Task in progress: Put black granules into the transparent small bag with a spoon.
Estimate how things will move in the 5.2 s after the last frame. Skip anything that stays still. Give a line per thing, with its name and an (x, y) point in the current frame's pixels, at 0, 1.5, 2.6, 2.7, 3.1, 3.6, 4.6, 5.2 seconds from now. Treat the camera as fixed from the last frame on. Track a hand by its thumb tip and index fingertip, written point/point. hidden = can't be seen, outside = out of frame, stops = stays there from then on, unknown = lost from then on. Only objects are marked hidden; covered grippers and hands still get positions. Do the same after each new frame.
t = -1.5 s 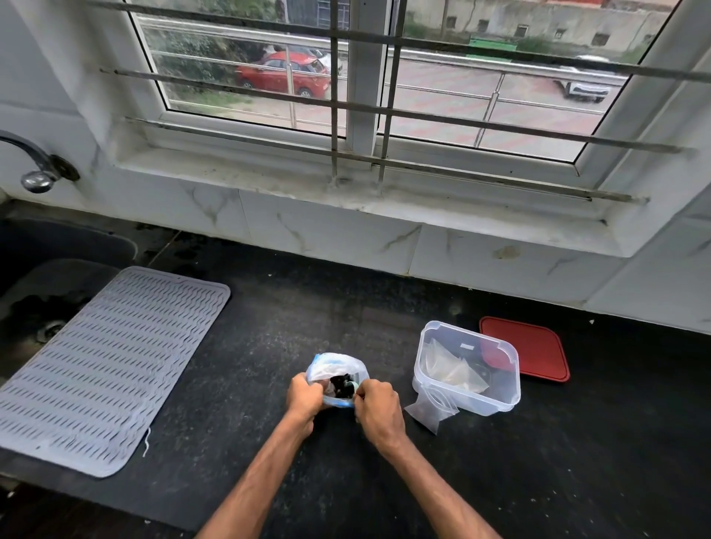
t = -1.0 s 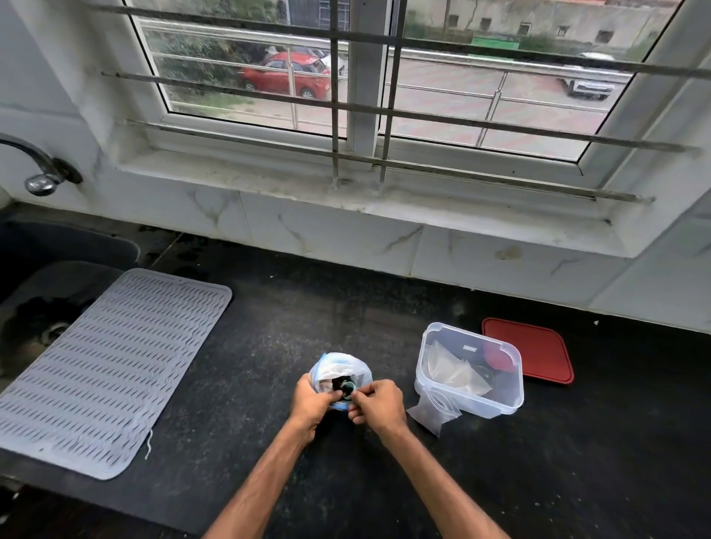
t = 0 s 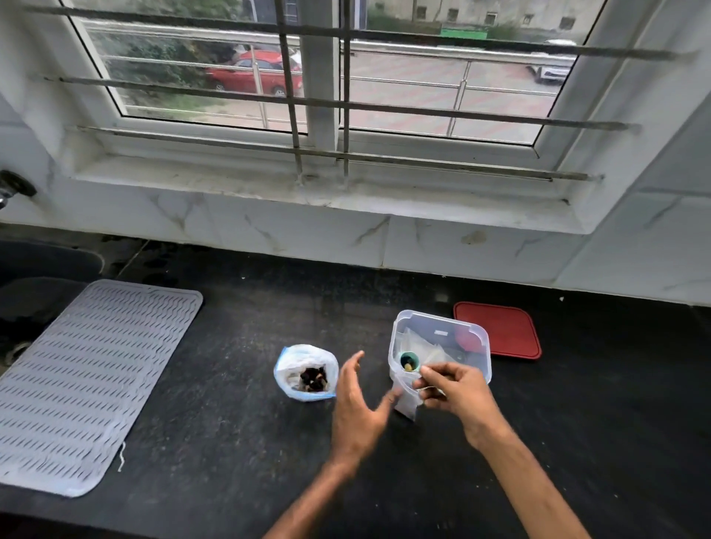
light teal measuring spoon: (412, 363) (424, 371) (321, 376) (323, 375) (321, 375) (320, 374) (415, 363) (425, 393)
white and blue bag of black granules: (307, 372) (307, 372) (315, 365) (317, 364) (315, 362) (316, 360) (300, 360) (300, 360)
left hand: (403, 389)/(362, 354) (409, 385)/(373, 362) (301, 382)/(300, 389) (302, 380)/(301, 387) (299, 379)/(299, 380) (302, 368)/(307, 372) (408, 398)/(378, 367) (420, 408)/(405, 385)
right hand: (422, 371)/(418, 375) (422, 375)/(421, 372) (334, 383)/(329, 392) (336, 384)/(327, 390) (335, 383)/(326, 385) (333, 380)/(327, 381) (427, 366)/(422, 367) (428, 393)/(421, 385)

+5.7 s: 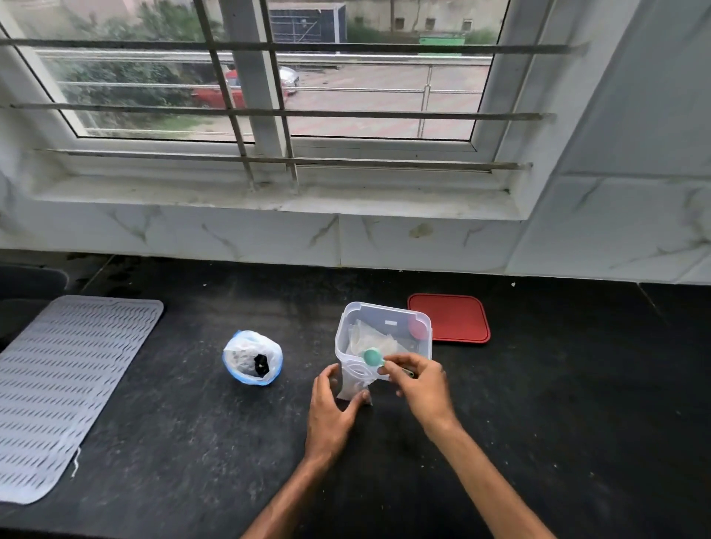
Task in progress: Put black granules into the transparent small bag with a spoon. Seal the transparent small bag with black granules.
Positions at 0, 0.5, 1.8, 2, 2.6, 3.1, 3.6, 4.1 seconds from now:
light teal measuring spoon: (379, 360) (472, 392) stops
small transparent zip bag: (355, 381) (355, 381) (343, 392) (341, 393) (344, 393) (348, 394) (357, 390) (375, 397)
left hand: (366, 394)/(343, 368) (438, 414)/(441, 388) (329, 384)/(328, 385) (326, 386)/(326, 386) (337, 388)/(337, 384) (337, 386)/(337, 384) (355, 392)/(349, 370) (375, 424)/(368, 404)
right hand: (385, 365)/(384, 359) (474, 403)/(475, 396) (361, 386)/(365, 387) (354, 390)/(356, 380) (340, 385)/(342, 384) (357, 389)/(360, 387) (362, 387)/(370, 386) (382, 380)/(390, 377)

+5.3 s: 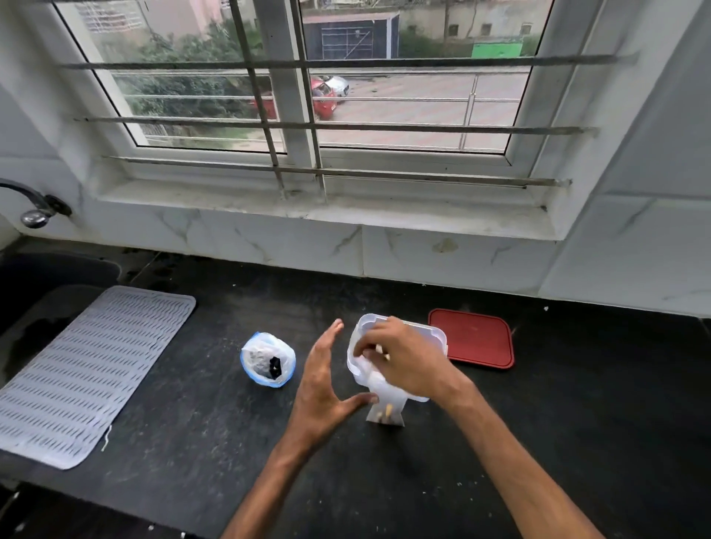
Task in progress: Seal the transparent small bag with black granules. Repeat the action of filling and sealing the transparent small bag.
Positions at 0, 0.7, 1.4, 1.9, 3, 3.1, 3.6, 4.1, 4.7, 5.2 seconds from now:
light teal measuring spoon: (484, 424) (484, 424) (484, 424) (484, 424) (382, 324) (316, 344) (268, 367) (264, 378) stops
small transparent zip bag: (367, 365) (342, 385) (344, 419) (362, 416) stops
white and blue bag of black granules: (268, 360) (268, 360) (268, 360) (268, 360) (268, 360) (268, 360) (268, 372) stops
left hand: (379, 397)/(342, 329) (357, 395)/(349, 368) (358, 423)/(343, 401) (367, 442)/(351, 389) (260, 376)/(229, 378) (268, 373)/(239, 385) (255, 388)/(250, 393) (258, 391)/(246, 386) (253, 382)/(246, 391) (254, 385)/(258, 385)
right hand: (367, 352)/(354, 358) (346, 376)/(350, 373) (345, 408)/(337, 402) (379, 429)/(371, 410) (395, 343)/(387, 309) (332, 356)/(321, 337) (278, 375)/(281, 372) (277, 385)/(272, 397) (273, 382)/(273, 390) (279, 382)/(275, 392)

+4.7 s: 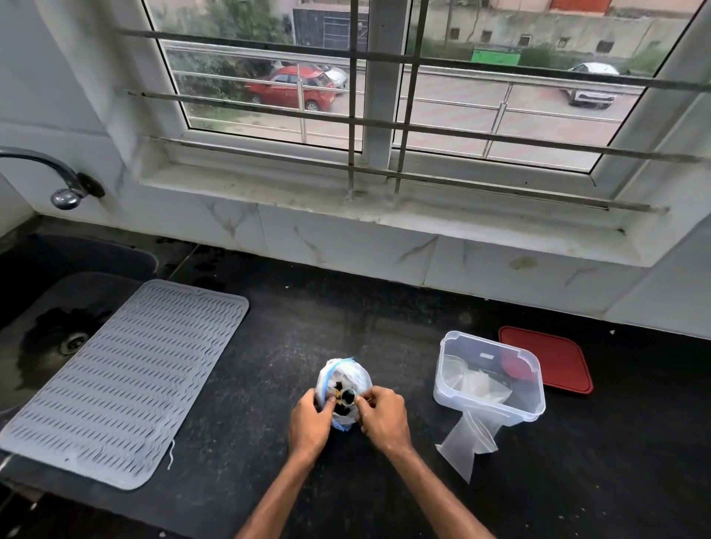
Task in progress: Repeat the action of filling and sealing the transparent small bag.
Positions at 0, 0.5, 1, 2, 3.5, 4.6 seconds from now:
light teal measuring spoon: (351, 397) (352, 397) (352, 401) (527, 436) (455, 407) (350, 393)
small transparent zip bag: (464, 445) (464, 445) (464, 445) (479, 439) hidden (478, 438)
white and blue bag of black granules: (343, 391) (345, 392) (347, 392) (360, 395) (360, 395) (351, 386)
left hand: (332, 398)/(327, 409) (330, 401)/(336, 402) (336, 390)/(328, 402) (498, 458)/(464, 424) (383, 405)/(355, 390) (333, 392)/(328, 397)
right hand: (358, 401)/(358, 409) (360, 399)/(358, 411) (362, 405)/(358, 414) (538, 442)/(532, 446) (458, 413)/(457, 407) (364, 396)/(357, 399)

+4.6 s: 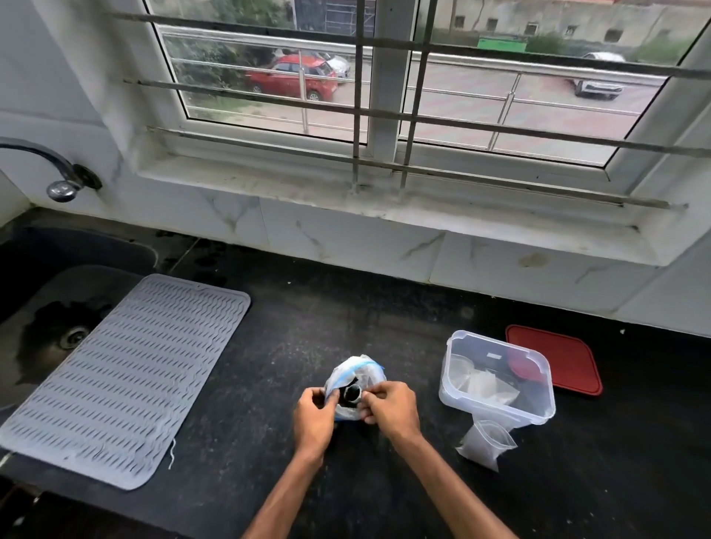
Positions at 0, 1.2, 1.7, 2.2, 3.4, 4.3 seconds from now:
light teal measuring spoon: (354, 395) (523, 436) (523, 431) (383, 412) (361, 394) (507, 417)
left hand: (336, 392)/(331, 397) (510, 453)/(480, 425) (510, 460)/(477, 425) (335, 407)/(309, 400) (335, 400)/(328, 397) (491, 452)/(453, 408)
right hand: (368, 397)/(361, 401) (525, 444)/(525, 439) (524, 437)/(526, 433) (386, 416)/(384, 406) (365, 399)/(366, 397) (516, 431)/(514, 424)

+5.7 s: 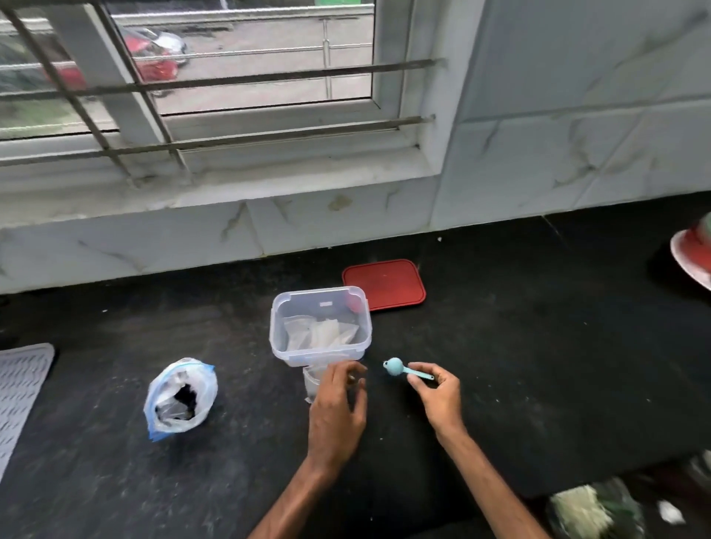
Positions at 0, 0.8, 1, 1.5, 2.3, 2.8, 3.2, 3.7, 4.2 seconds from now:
left hand: (362, 387)/(363, 371) (311, 387)/(311, 377) (302, 387)/(303, 385) (298, 387)/(297, 389) (306, 385)/(303, 384) (314, 392)/(311, 372) (311, 392)/(311, 383) (319, 401)/(317, 393) (311, 383)/(312, 384)
right hand: (408, 379)/(409, 368) (338, 382)/(340, 376) (340, 381)/(342, 376) (336, 379)/(336, 370) (307, 384)/(311, 379) (320, 384)/(323, 381) (323, 374)/(331, 370) (317, 377)/(318, 373) (316, 381)/(317, 375)

